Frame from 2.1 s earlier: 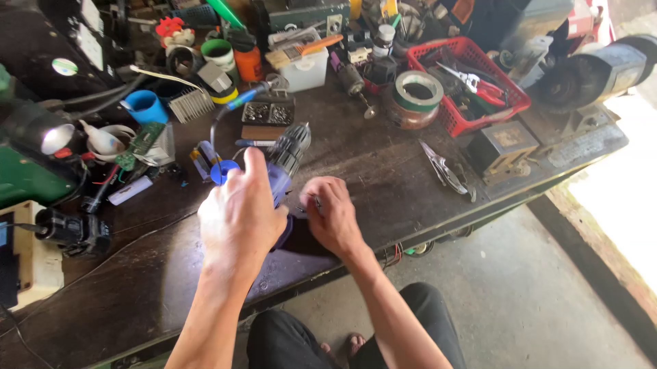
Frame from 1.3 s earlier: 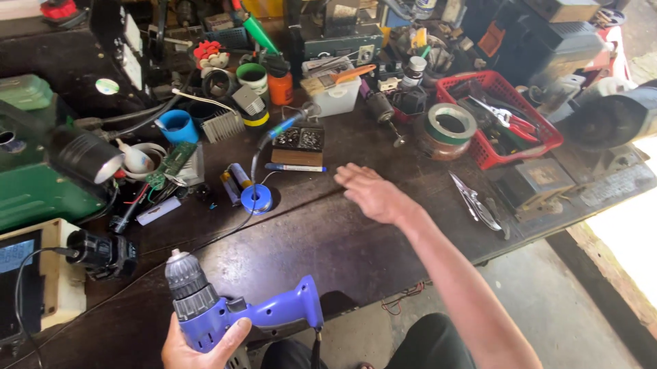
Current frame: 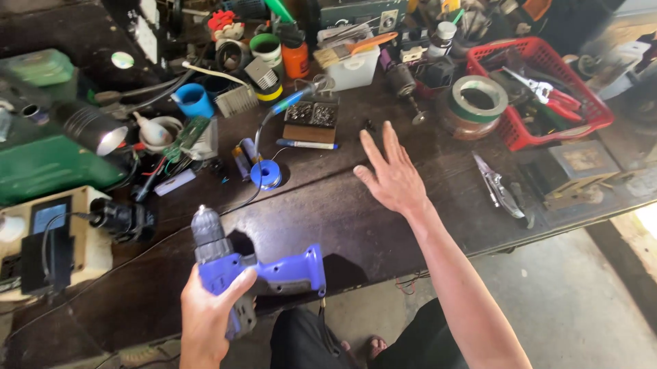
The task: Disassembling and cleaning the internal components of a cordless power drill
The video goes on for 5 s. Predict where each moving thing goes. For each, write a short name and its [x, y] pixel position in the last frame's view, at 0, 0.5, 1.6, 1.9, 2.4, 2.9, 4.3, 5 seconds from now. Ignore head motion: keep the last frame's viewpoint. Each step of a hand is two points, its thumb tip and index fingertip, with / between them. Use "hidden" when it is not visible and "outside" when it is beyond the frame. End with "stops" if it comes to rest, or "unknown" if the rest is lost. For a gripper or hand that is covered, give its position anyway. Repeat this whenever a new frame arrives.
blue cordless drill body: [234, 275] [335, 234] [377, 234] [373, 233] [346, 233] [347, 231] [339, 232] [340, 231]
blue drill housing half: [251, 276] [332, 239] [345, 242] [341, 242] [322, 250] [325, 242] [352, 238] [345, 239]
left hand: [252, 270]/[234, 264] [347, 232]/[313, 232] [409, 292]/[406, 282] [418, 299]/[409, 288] [378, 313]/[379, 223] [374, 275]/[334, 187] [333, 269]/[307, 248] [332, 267]/[308, 237]
right hand: [358, 169]/[364, 133] [374, 302]/[415, 232] [385, 284]/[381, 308] [382, 284]/[385, 311] [364, 293]/[362, 318] [376, 289]/[378, 308] [364, 284]/[379, 250] [353, 282]/[378, 255]

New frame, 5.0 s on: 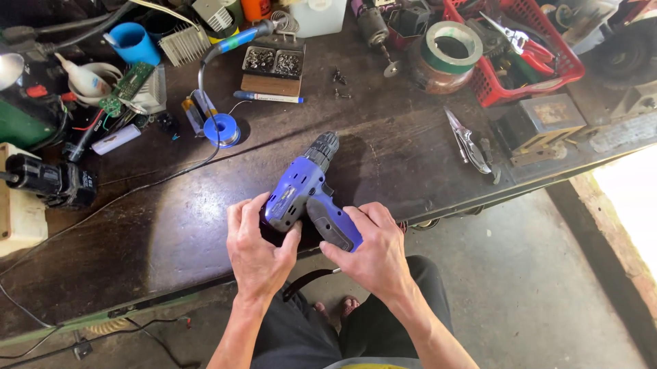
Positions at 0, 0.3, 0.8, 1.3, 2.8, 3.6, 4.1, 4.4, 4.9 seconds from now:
blue cordless drill body: [305, 188] [306, 188] [309, 195] [301, 194] [291, 187] stops
blue drill housing half: [313, 200] [310, 200] [389, 149] [410, 125] stops
black trigger switch assembly with wires: hidden hidden [327, 213] [310, 213] [298, 211] [300, 205] stops
left hand: [297, 226]/[269, 195] [300, 226]/[269, 196] [295, 232]/[272, 201] [277, 222]/[249, 193] [287, 253]/[286, 238] [288, 246]/[284, 230] [287, 237]/[283, 226] stops
right hand: [319, 241]/[345, 212] [321, 238]/[348, 212] [394, 195]/[420, 165] [402, 217]/[406, 209] [312, 199]/[315, 209] [302, 210]/[317, 206] [311, 207]/[324, 211] [314, 196]/[321, 208] [306, 211]/[325, 209]

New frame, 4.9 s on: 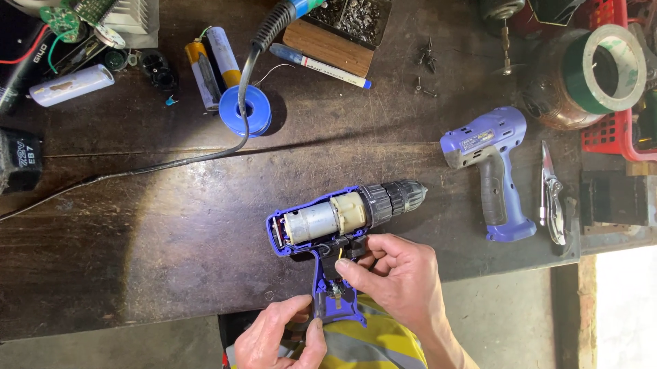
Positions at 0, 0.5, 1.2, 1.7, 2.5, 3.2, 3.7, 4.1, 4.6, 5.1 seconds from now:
left hand: [313, 318]/[312, 300] [316, 319]/[314, 302] [329, 274]/[315, 260] [330, 274]/[317, 268] [329, 295]/[311, 272] [322, 295]/[310, 275] [322, 295]/[310, 277] [325, 296]/[308, 285] [326, 303]/[313, 286] [332, 293]/[314, 293]
right hand: [341, 265]/[366, 269] [352, 263]/[373, 235] [351, 268]/[354, 272] [351, 268]/[354, 272] [356, 248]/[371, 273] [363, 244]/[356, 268] [354, 242]/[350, 264] [341, 253]/[350, 251] [337, 265]/[359, 239] [340, 270]/[360, 252]

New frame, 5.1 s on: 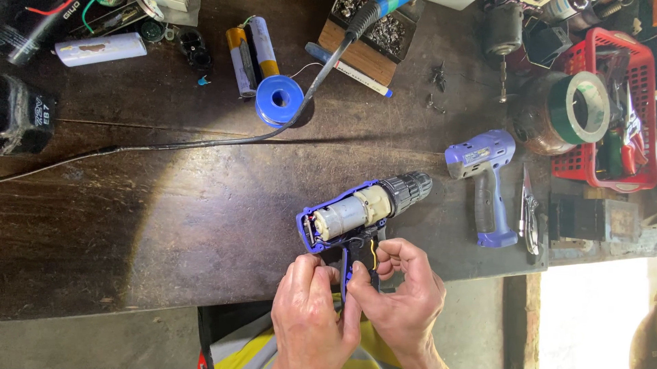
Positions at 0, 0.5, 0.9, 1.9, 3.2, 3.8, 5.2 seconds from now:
blue cordless drill body: [353, 218] [352, 221] [354, 221] [355, 207] [362, 207] stops
left hand: [355, 286]/[335, 285] [356, 284]/[334, 286] [356, 283]/[336, 286] [338, 279]/[329, 267] [353, 284]/[342, 252] [369, 313]/[363, 269] [388, 317]/[387, 308]
right hand: [360, 265]/[382, 248] [362, 267]/[384, 255] [363, 266]/[387, 250] [402, 248]/[393, 230] [388, 232]/[367, 244] [389, 236]/[377, 267] [372, 267]/[361, 241]

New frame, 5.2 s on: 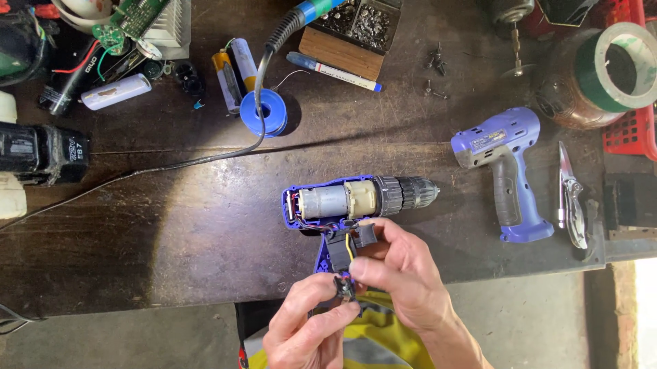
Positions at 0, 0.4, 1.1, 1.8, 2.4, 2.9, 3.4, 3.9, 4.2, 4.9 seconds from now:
black trigger switch assembly with wires: [345, 247] [339, 243] [299, 260] [305, 271] [312, 267] [311, 266] [314, 276] [309, 276] [309, 278] [318, 278]
left hand: [353, 317]/[359, 308] [324, 311]/[334, 275] [266, 249]/[302, 225] [267, 266]/[291, 235] [269, 284]/[295, 234] [269, 285]/[297, 230] [273, 288]/[296, 249] [269, 282]/[284, 269] [266, 291]/[285, 275] [271, 297]/[295, 272]
right hand: [354, 266]/[348, 241] [366, 265]/[347, 251] [340, 268]/[336, 250] [323, 301]/[331, 294] [333, 298]/[360, 283] [346, 302]/[363, 282] [342, 291]/[342, 315] [323, 312]/[368, 330] [326, 319]/[372, 314] [365, 327]/[369, 289]

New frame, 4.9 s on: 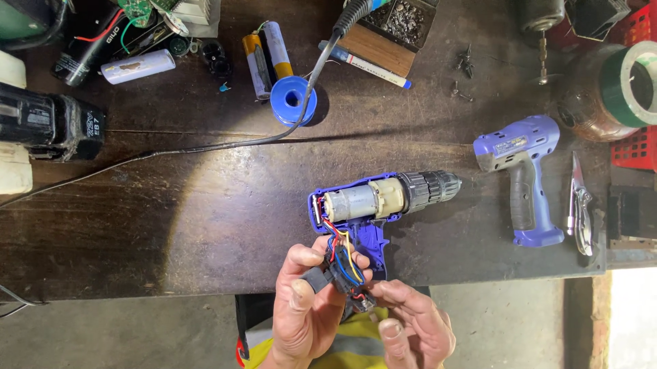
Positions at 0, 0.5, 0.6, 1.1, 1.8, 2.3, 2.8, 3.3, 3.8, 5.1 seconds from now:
black trigger switch assembly with wires: [339, 273] [345, 273] [351, 274] [376, 251] [380, 240] [380, 243] [383, 245] stops
left hand: [297, 291]/[318, 266] [311, 291]/[324, 266] [319, 292]/[329, 267] [321, 267]/[318, 227] [313, 282]/[314, 269] [312, 278]/[314, 268] [317, 280]/[316, 269] [320, 282]/[320, 269] [324, 285]/[322, 273] [314, 298]/[308, 284]
right hand: [388, 324]/[387, 286] [362, 315]/[381, 288] [365, 311]/[382, 286] [391, 287]/[398, 271] [393, 278]/[397, 260] [386, 280]/[395, 261] [384, 286]/[398, 267] [398, 280]/[415, 254] [390, 292]/[404, 258] [406, 278]/[432, 253]

